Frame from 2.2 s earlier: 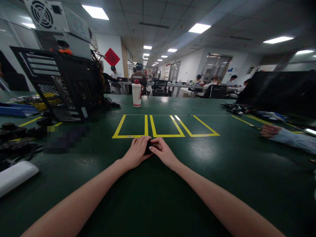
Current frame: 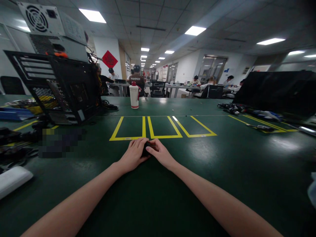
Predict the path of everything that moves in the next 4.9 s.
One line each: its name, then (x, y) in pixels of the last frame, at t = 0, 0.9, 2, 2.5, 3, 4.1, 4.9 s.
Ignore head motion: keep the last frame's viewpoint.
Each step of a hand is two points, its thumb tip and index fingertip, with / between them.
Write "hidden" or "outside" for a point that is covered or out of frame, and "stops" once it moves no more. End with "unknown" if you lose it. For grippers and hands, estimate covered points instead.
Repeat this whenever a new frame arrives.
small black device: (146, 149) (142, 150) (140, 154) stops
left hand: (147, 155)/(150, 141) (144, 158)/(147, 143) (142, 161)/(145, 145) stops
right hand: (148, 149)/(148, 145) (144, 152)/(144, 146) (140, 158)/(141, 149) (141, 155)/(142, 148) (141, 156)/(142, 147) (143, 156)/(143, 147) (142, 158)/(144, 149)

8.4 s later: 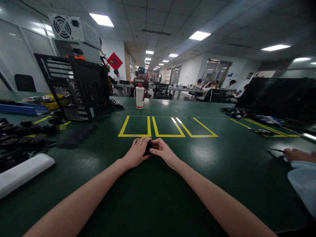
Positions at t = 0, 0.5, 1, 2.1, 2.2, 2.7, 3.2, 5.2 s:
small black device: (148, 147) (148, 148) (148, 148) (149, 148) (149, 148) (149, 147) (143, 144) hidden
left hand: (150, 154)/(153, 140) (150, 154)/(153, 141) (150, 154)/(153, 141) (150, 154)/(153, 141) (151, 154)/(153, 141) (150, 154)/(153, 140) (147, 149)/(146, 136) unknown

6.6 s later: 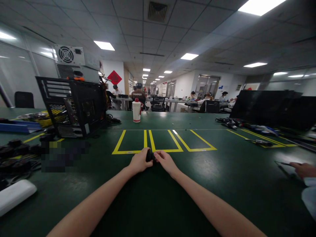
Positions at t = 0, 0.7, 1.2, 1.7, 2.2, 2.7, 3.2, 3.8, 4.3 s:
small black device: (149, 156) (153, 166) stops
left hand: (152, 162)/(150, 149) (157, 175)/(158, 155) (157, 174)/(158, 155) (157, 174)/(158, 155) (158, 173)/(158, 154) (158, 173)/(160, 154) (158, 172)/(161, 157) (158, 172)/(161, 158) (157, 172)/(157, 154)
right hand: (155, 153)/(153, 154) (157, 168)/(155, 161) (156, 167)/(154, 160) (156, 164)/(155, 159) (157, 163)/(155, 159) stops

